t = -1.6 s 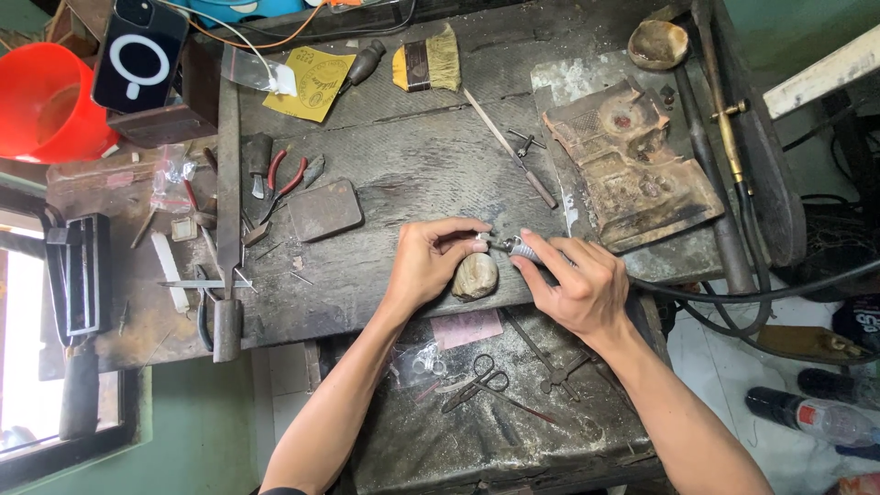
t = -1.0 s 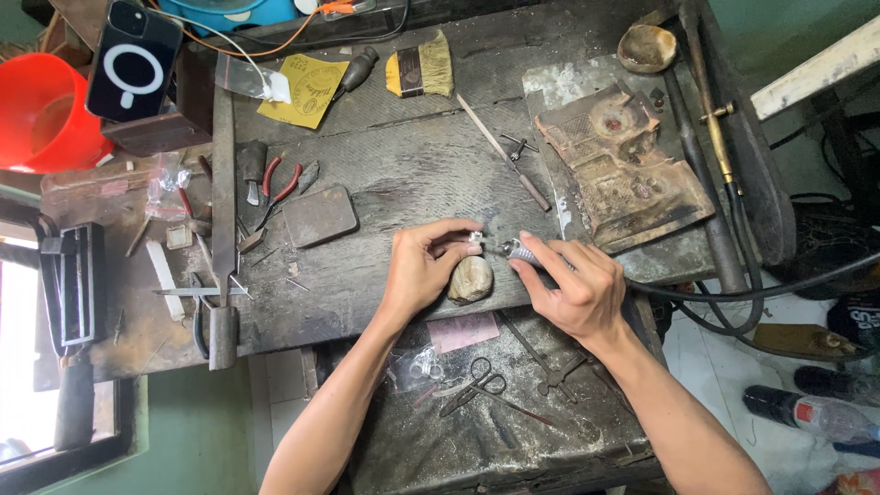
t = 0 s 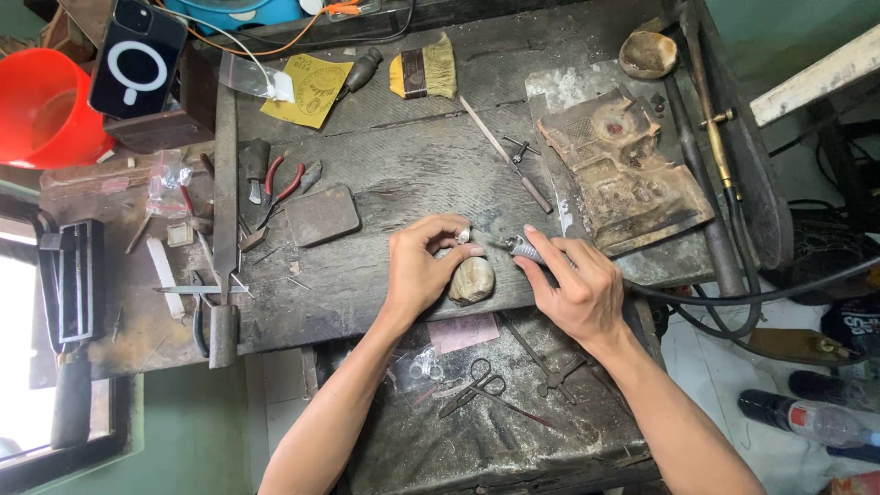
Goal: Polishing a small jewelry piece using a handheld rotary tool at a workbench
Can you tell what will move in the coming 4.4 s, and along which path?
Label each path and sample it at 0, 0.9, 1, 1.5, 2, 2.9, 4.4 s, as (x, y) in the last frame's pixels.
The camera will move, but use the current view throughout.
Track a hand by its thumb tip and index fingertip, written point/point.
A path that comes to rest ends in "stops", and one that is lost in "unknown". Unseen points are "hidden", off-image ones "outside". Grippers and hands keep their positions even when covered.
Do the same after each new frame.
small silver ring: (463, 235) (473, 235) (473, 234) (476, 235) (476, 234) (480, 238) (484, 238)
left hand: (480, 248)/(467, 236) (483, 247)/(478, 223) (483, 246)/(480, 221) (480, 245)/(475, 222) (478, 247)/(478, 213) (480, 248)/(482, 227) (483, 251)/(483, 222)
right hand: (522, 256)/(529, 231) (522, 256)/(523, 234) (523, 257)/(524, 234) (527, 261)/(527, 242) (523, 263)/(523, 247) stops

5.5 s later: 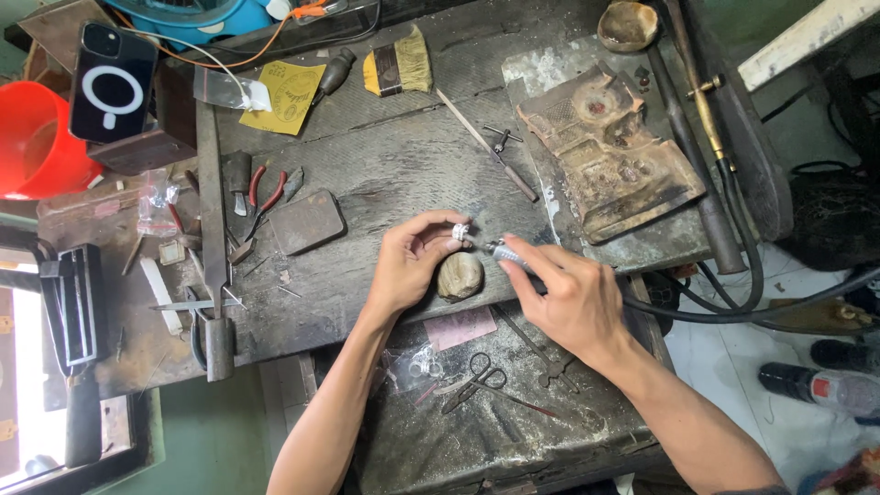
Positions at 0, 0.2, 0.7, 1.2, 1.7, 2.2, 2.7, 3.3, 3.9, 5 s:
left hand: (462, 240)/(464, 214) (464, 241)/(462, 213) (469, 242)/(469, 219) (471, 243)/(474, 224) (470, 243)/(474, 225) (470, 245)/(474, 226) (472, 244)/(475, 228) (471, 245)/(474, 228) (470, 244)/(473, 226) (471, 245)/(470, 217)
right hand: (507, 265)/(503, 247) (515, 257)/(520, 237) (503, 261)/(510, 240) stops

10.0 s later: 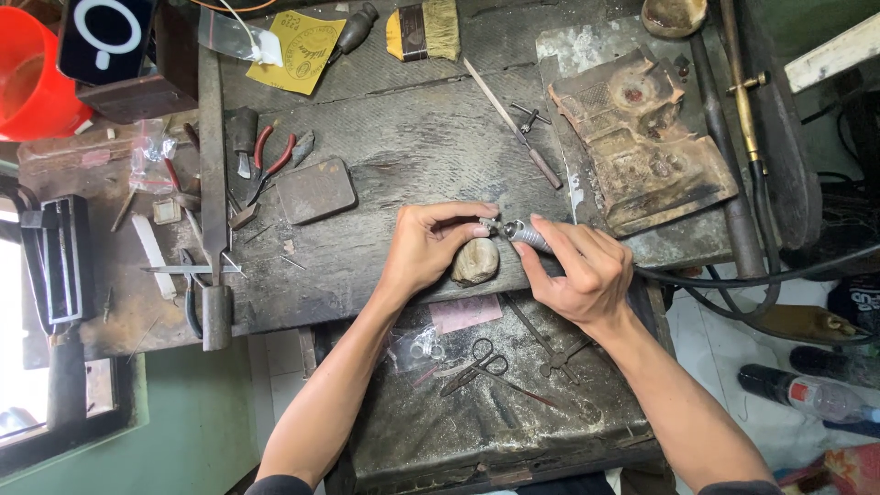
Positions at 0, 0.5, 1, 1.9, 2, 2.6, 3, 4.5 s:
left hand: (488, 229)/(493, 210) (487, 229)/(492, 208) (488, 228)/(492, 210) (488, 229)/(490, 206) (488, 229)/(489, 206) (491, 230)/(471, 211) (490, 232)/(487, 201) (489, 231)/(490, 206)

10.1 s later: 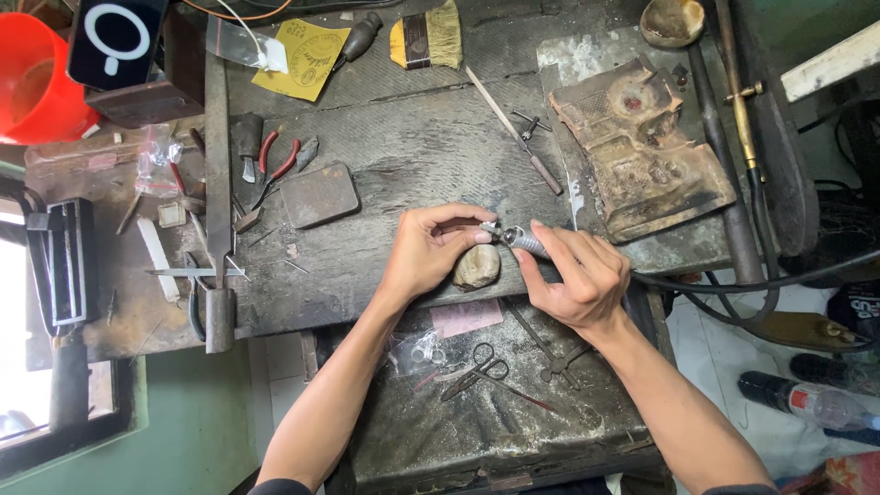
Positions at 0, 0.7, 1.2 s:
rotary tool handpiece with ribbed silver grip: (529, 242) (546, 232) (546, 229)
right hand: (518, 245)/(534, 226) (532, 233)/(552, 214) (535, 226)/(553, 216)

